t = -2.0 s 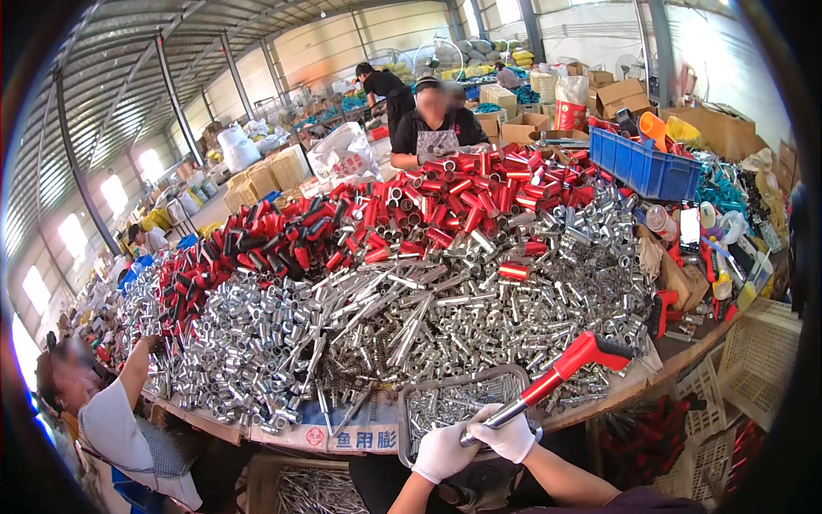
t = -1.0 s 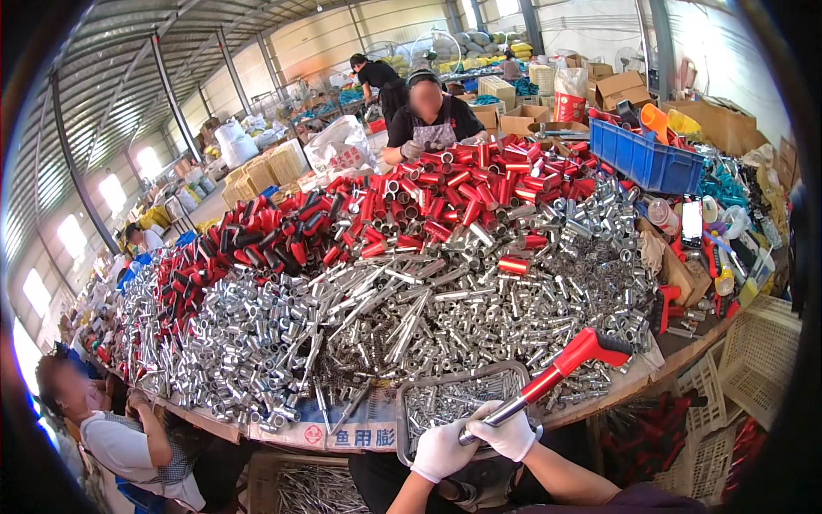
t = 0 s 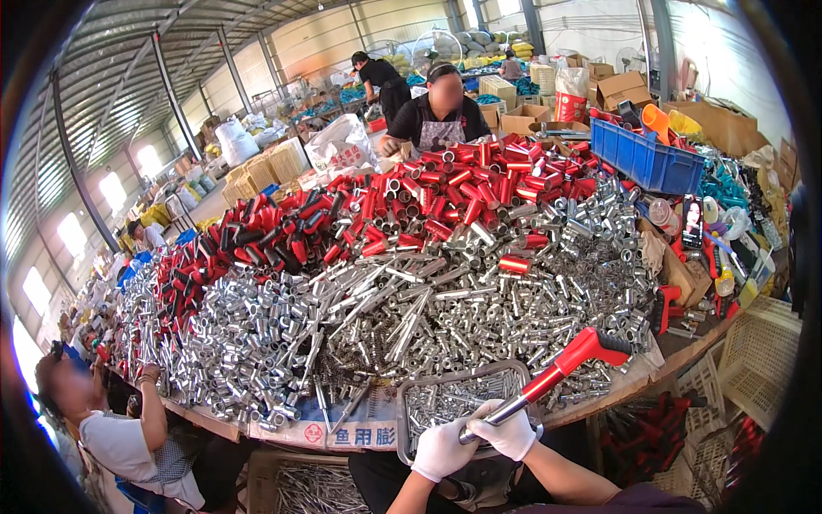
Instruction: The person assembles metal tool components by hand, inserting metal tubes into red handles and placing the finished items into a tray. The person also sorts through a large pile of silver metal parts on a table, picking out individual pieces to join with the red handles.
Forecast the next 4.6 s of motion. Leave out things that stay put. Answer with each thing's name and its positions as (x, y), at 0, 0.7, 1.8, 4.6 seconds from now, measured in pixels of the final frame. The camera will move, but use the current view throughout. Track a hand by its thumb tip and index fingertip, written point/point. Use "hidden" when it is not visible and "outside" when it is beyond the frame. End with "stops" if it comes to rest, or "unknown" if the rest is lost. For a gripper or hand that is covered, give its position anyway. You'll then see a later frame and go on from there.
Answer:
red-handled metal tool: (546, 379) (546, 380) (544, 380) (567, 481)
left hand: (480, 434)/(470, 430) (479, 434)/(474, 420) (479, 433)/(473, 426) (501, 496)/(502, 483)
right hand: (469, 424)/(471, 423) (469, 423)/(471, 424) (469, 424)/(472, 423) (564, 472)/(540, 468)

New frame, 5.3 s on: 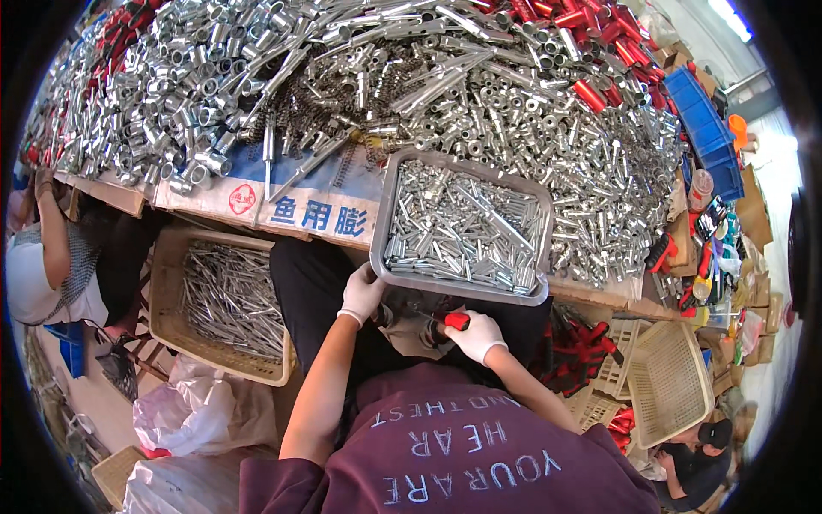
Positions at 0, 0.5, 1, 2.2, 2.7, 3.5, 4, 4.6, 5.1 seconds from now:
red-handled metal tool: (450, 320) (410, 311) hidden hidden (476, 347) hidden hidden hidden hidden
left hand: (387, 275)/(382, 265) (379, 282)/(372, 281) (483, 344)/(476, 321) (444, 333)/(429, 318) (535, 410)/(491, 384) (528, 355)/(550, 312) (500, 72)/(505, 66) (552, 161)/(557, 145) (514, 44)/(506, 30)
right hand: (447, 329)/(457, 322) (412, 324)/(418, 305) (426, 319)/(431, 305) (425, 287)/(410, 298) (522, 305)/(503, 303) (556, 347)/(555, 336) (539, 259)/(521, 255) (566, 196)/(553, 178) (567, 193)/(551, 176)

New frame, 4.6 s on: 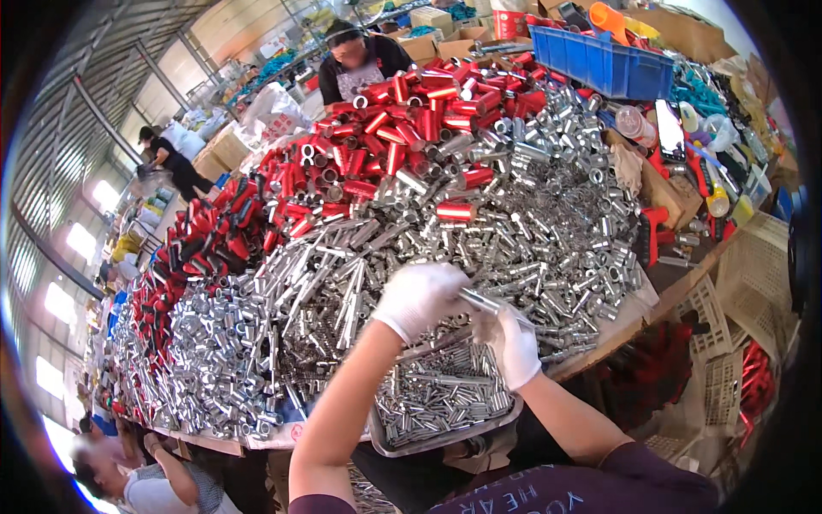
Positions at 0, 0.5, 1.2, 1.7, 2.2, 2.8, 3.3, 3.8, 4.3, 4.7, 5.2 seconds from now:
thin silver piston rod: (485, 303) (479, 310) (453, 386) (488, 391) (377, 400) (336, 426) (331, 431) hidden hidden hidden hidden
slim silver metal tube: hidden hidden (440, 419) (463, 415) (396, 419) (368, 442) (363, 447) (376, 443) (430, 440) (363, 403) (357, 393)
left hand: (464, 299)/(460, 282) (374, 232)/(362, 227) (465, 427)/(461, 417) (473, 434)/(471, 429) (407, 413)/(418, 395) (350, 420)/(370, 414) (351, 431)/(361, 421) (339, 417)/(331, 396) (422, 450)/(411, 441) (367, 412)/(371, 413) (359, 404)/(368, 408)
right hand: (501, 308)/(485, 299) (499, 306)/(480, 301) (446, 396)/(426, 401) (459, 407)/(431, 404) (419, 435)/(412, 428) (406, 454)/(416, 467) (408, 466)/(420, 478) (400, 453)/(404, 436) (440, 441)/(433, 430) (404, 287)/(408, 261) (390, 227)/(402, 214)

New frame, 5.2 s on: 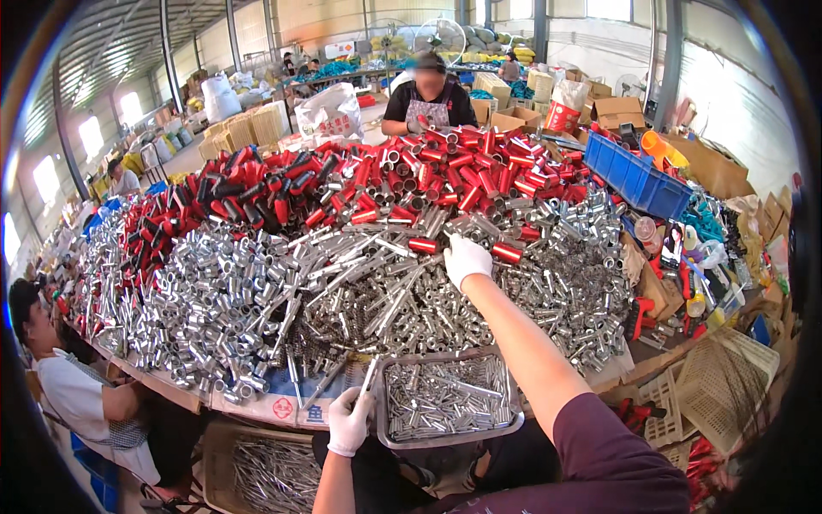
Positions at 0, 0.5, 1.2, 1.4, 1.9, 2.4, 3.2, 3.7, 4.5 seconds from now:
slim silver metal tube: (366, 383) (398, 406) (449, 445) (451, 441) (432, 417) (416, 396) (446, 382) (452, 393) hidden
short steel sleeve: hidden (466, 367) (472, 433) (471, 428) (448, 392) (428, 362) (455, 360) (461, 371) hidden
left hand: (365, 393)/(371, 400) (398, 413)/(396, 409) (464, 455)/(451, 416) (461, 449)/(455, 418) (440, 430)/(434, 432) (413, 384)/(427, 393) (445, 387)/(451, 389) (453, 392)/(457, 390) (462, 399)/(468, 394)
right hand: (443, 249)/(454, 243) (471, 380)/(465, 363) (483, 433)/(472, 421) (473, 433)/(464, 424) (461, 419)/(453, 413) (484, 372)/(473, 370) (347, 249)/(355, 225) (311, 241)/(322, 227) (290, 240)/(295, 237)

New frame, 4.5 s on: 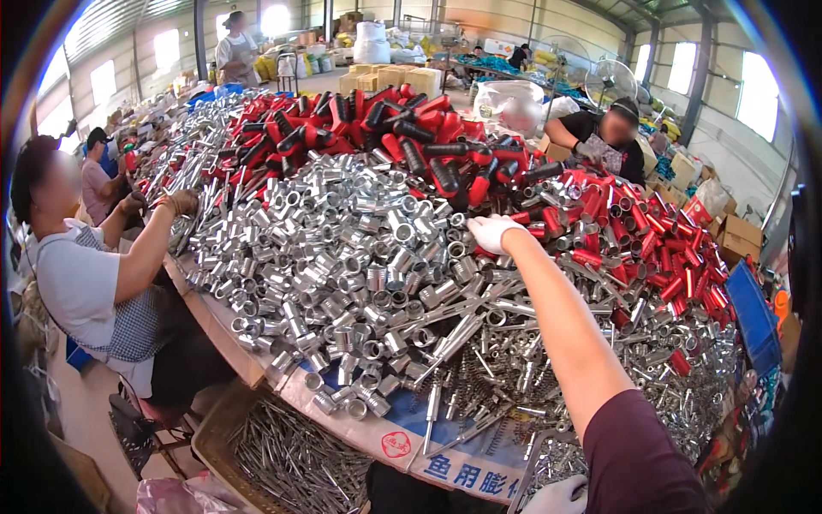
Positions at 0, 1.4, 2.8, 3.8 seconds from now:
wide silver metal tube: hidden (646, 335) (599, 480) (579, 499)
left hand: (592, 490)/(592, 485) (572, 473)/(567, 471) (562, 475)/(556, 470) (562, 475)/(558, 476)
right hand: (474, 226)/(474, 224) (652, 359)/(661, 330) (622, 468)/(613, 456) (609, 485)/(597, 473)

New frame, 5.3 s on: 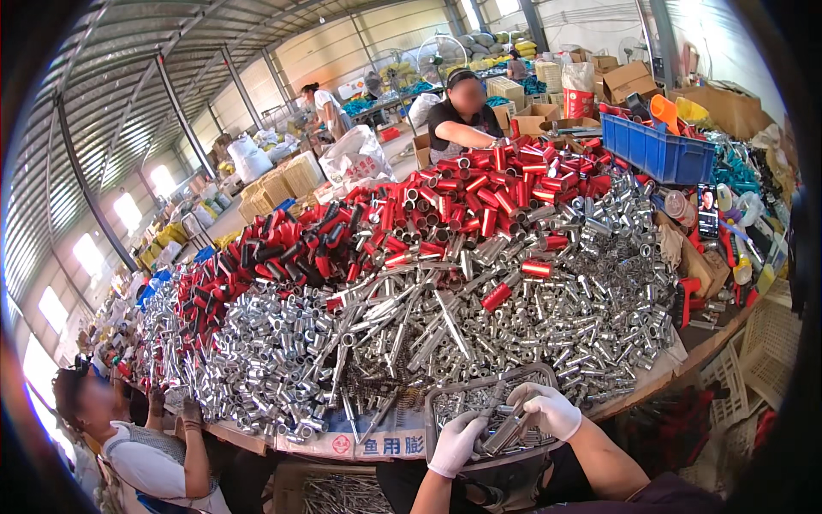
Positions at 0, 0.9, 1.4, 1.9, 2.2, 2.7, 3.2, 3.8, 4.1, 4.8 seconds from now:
slim silver metal tube: (482, 416) (484, 414) (485, 419) (475, 430) (484, 447) (492, 465) hidden hidden hidden hidden
short steel sleeve: (496, 394) (497, 392) (498, 398) (493, 407) (509, 428) hidden hidden hidden hidden hidden
wide silver metal tube: (505, 432) (504, 430) (507, 433) (545, 395) (544, 408) (512, 447) (456, 434) (482, 432) (489, 416) (490, 394)
left hand: (482, 420)/(488, 420) (483, 419)/(488, 419) (485, 423)/(488, 421) (473, 435)/(478, 436) (485, 449)/(484, 445) (507, 466)/(510, 461) (462, 449)/(458, 438) (490, 444)/(478, 433) (497, 428)/(483, 417) (489, 418)/(486, 416)
right hand: (529, 408)/(512, 401) (529, 406)/(513, 400) (530, 410)/(514, 404) (575, 374)/(565, 371) (574, 384)/(564, 379) (518, 435)/(509, 438) (500, 420)/(503, 417) (496, 433)/(497, 430) (498, 417)/(503, 412) (488, 401)/(480, 406)

